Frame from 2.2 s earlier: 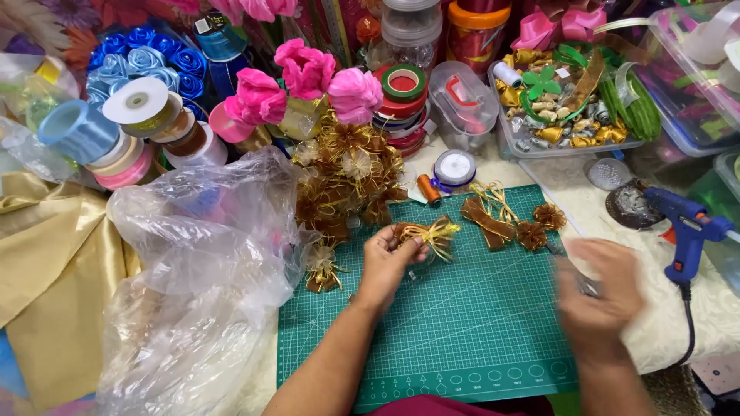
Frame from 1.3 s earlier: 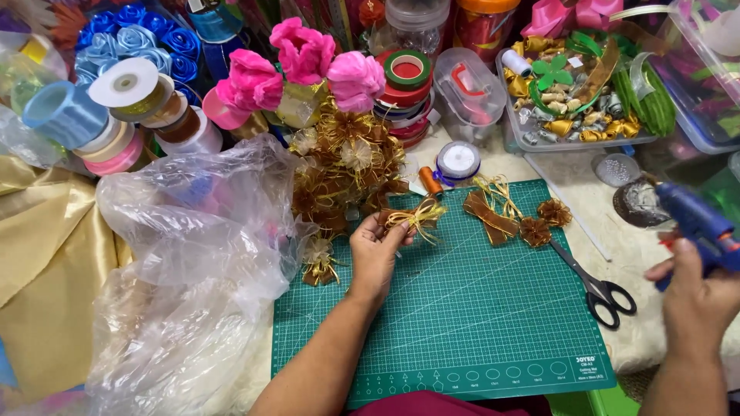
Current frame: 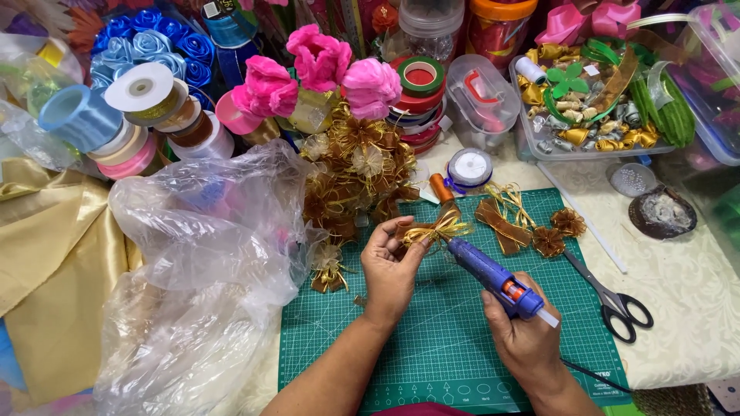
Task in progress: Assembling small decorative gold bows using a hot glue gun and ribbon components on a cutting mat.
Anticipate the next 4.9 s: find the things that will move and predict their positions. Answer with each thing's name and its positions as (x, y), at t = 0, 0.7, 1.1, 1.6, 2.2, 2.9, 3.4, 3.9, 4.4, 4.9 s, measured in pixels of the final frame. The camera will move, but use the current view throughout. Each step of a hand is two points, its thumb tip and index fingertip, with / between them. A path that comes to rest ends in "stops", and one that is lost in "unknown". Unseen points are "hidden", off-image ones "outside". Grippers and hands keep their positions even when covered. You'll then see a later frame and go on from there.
gold and brown ribbon bow: (434, 230) (434, 230) (432, 229) (431, 229) (420, 222) (417, 222) (416, 221) (420, 224) stops
blue hot glue gun: (497, 281) (498, 280) (496, 282) (495, 283) (722, 241) (704, 241) stops
small brown ribbon rosette: (548, 242) (548, 242) (548, 242) (548, 242) (548, 242) (548, 242) (564, 225) (447, 227) (429, 226) (423, 231)
left hand: (427, 240)/(414, 219) (427, 240)/(415, 220) (426, 239)/(412, 219) (426, 240)/(412, 218) (412, 231)/(400, 212) (407, 230)/(394, 210) (408, 230)/(393, 209) (416, 230)/(398, 207) (419, 234)/(403, 208) (419, 235)/(404, 209)
right hand: (485, 297)/(496, 297) (485, 297)/(497, 291) (484, 301)/(497, 287) (484, 301)/(494, 291) (699, 247)/(699, 255) (594, 258)/(589, 246) (573, 232)/(574, 223) (456, 238)/(457, 234) (435, 234)/(433, 233) (435, 239)/(429, 235)

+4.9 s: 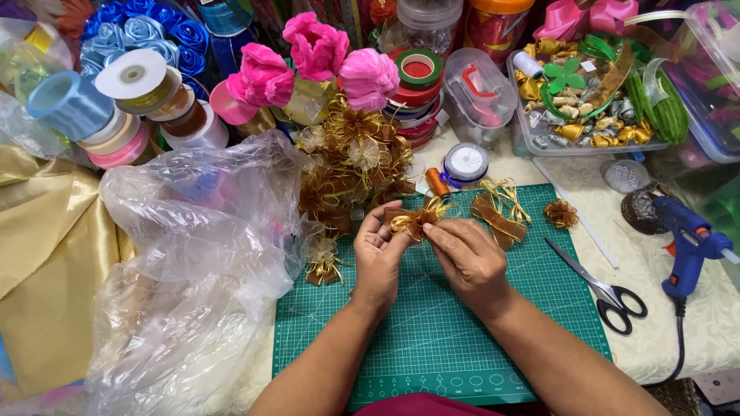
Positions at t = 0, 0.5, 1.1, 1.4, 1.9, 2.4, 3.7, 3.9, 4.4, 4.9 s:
gold and brown ribbon bow: (417, 220) (411, 218) (424, 231) (426, 233) (429, 236) (429, 239) (434, 242) (433, 240) (432, 241) (423, 243)
small brown ribbon rosette: (417, 224) (414, 221) (432, 236) (431, 237) (434, 240) (437, 243) (441, 246) (439, 244) stops
left hand: (413, 228)/(399, 202) (420, 228)/(395, 195) (439, 245)/(395, 186) (439, 246)/(391, 183) (435, 246)/(388, 187) (435, 248)/(397, 187) (439, 255)/(403, 190) (441, 250)/(399, 190) (443, 254)/(403, 191) (438, 258)/(405, 195)
right hand: (429, 232)/(423, 228) (438, 235)/(440, 223) (453, 219)/(453, 210) (460, 214)/(458, 214) (461, 223)/(461, 221) (457, 223)/(449, 226) (457, 224)/(455, 229) (468, 220)/(466, 229) (461, 219)/(455, 214) (432, 248)/(427, 242)

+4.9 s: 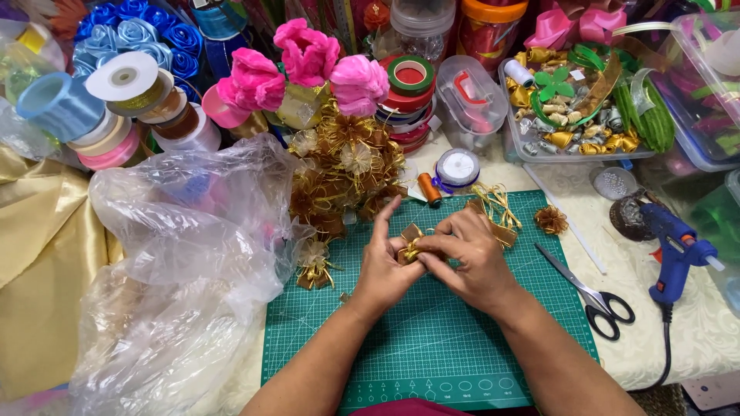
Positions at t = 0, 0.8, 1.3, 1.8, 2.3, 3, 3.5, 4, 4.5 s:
gold and brown ribbon bow: (414, 247) (417, 237) (414, 231) (414, 233) (425, 248) (423, 250) (415, 228) stops
small brown ribbon rosette: (427, 247) (424, 241) (418, 233) (419, 237) (433, 254) (435, 255) (417, 228) stops
left hand: (429, 262)/(397, 199) (423, 248)/(383, 192) (423, 241)/(379, 191) (425, 245)/(382, 191) (433, 260)/(404, 198) (432, 263)/(412, 206) (416, 240)/(378, 194) stops
right hand: (423, 253)/(418, 247) (452, 222)/(447, 219) (441, 237)/(446, 231) (445, 228)/(441, 218) (443, 225)/(438, 226) (435, 221)/(448, 215) (425, 241)/(432, 200) (421, 238)/(429, 203) (423, 235)/(435, 209)

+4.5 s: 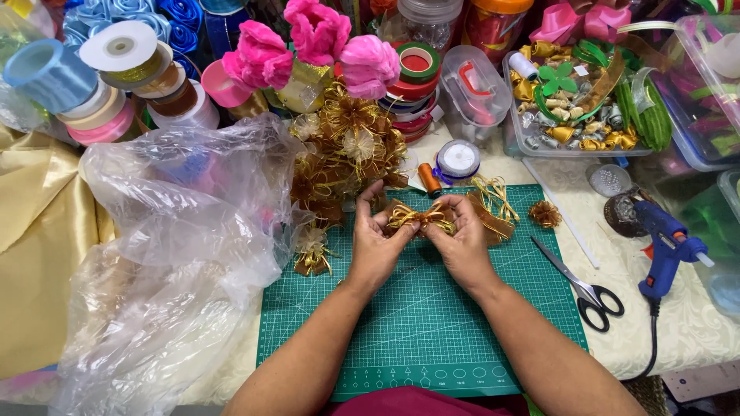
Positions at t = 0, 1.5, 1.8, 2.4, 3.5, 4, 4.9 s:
gold and brown ribbon bow: (419, 217) (418, 242) (423, 242) (430, 239) (418, 217) (419, 219) (422, 221)
left hand: (418, 225)/(380, 180) (420, 253)/(413, 188) (422, 255)/(413, 187) (432, 251)/(409, 188) (415, 226)/(377, 181) (414, 222)/(377, 183) (419, 229)/(383, 183)
right hand: (423, 225)/(436, 199) (424, 225)/(412, 222) (426, 226)/(419, 225) (442, 211)/(434, 211) (423, 228)/(433, 190) (418, 228)/(428, 195) (428, 226)/(441, 200)

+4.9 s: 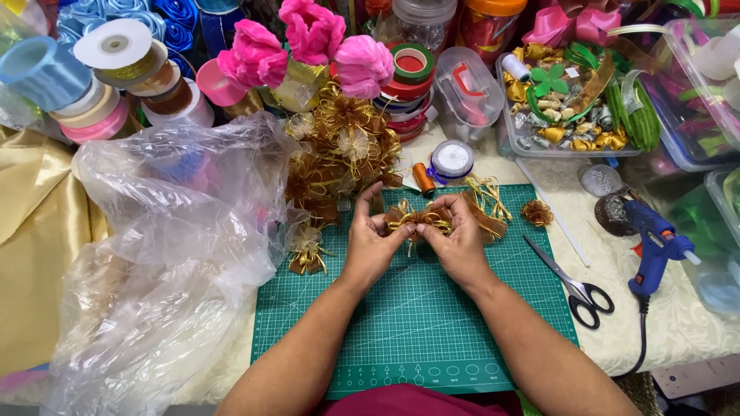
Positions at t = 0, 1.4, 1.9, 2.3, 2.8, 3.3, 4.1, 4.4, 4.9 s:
gold and brown ribbon bow: (417, 220) (407, 207) (405, 215) (405, 215) (394, 191) (398, 193) (415, 204) stops
small brown ribbon rosette: (417, 218) hidden (405, 212) (405, 212) (394, 188) (398, 189) (408, 197) stops
left hand: (415, 228)/(379, 182) (403, 221)/(407, 215) (382, 209)/(386, 219) (404, 276)/(384, 243) (465, 312)/(453, 262) (430, 252)/(407, 213) (389, 352)/(360, 293) (427, 344)/(391, 279) (512, 336)/(521, 312)
right hand: (423, 225)/(436, 199) (723, 415)/outside (482, 241)/(479, 225) (450, 243)/(433, 240) (427, 210)/(405, 207) (431, 211)/(408, 203) (423, 338)/(410, 278) (511, 333)/(511, 304) (490, 224)/(487, 216)

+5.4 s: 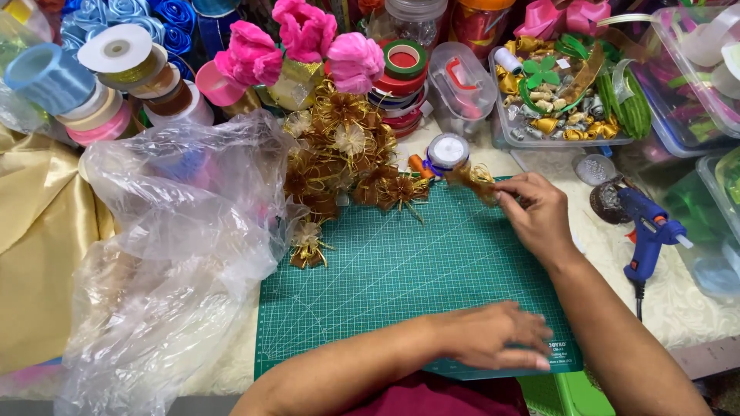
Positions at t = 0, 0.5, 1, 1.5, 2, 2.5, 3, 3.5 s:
folded brown organza ribbon piece: (474, 185) (463, 203) (463, 203) (463, 203) (463, 203) (463, 203) (465, 204) (443, 264)
thin gold ribbon loop bundle: (480, 178) (482, 177) (473, 176) (473, 176) (473, 176) (473, 176) (472, 178) (455, 250)
white spool of purple ribbon: (447, 153) (447, 153) (449, 152) (446, 150) (456, 118) (465, 54) stops
orange thread spool: (420, 166) (420, 166) (420, 166) (420, 166) (420, 166) (420, 166) (425, 150) hidden
left hand: (545, 350)/(548, 341) (409, 205)/(423, 215) (429, 171)/(430, 144) (426, 192)/(421, 170) (424, 199)/(413, 186) (428, 202)/(418, 181) (461, 193)/(463, 166) (462, 151)/(472, 140)
right hand: (497, 194)/(492, 189) (491, 194)/(493, 178) (463, 176)/(472, 154) (435, 165)/(459, 132) (443, 131)/(475, 99) (450, 61)/(484, 27) (454, 225)/(462, 193) (462, 298)/(450, 269)

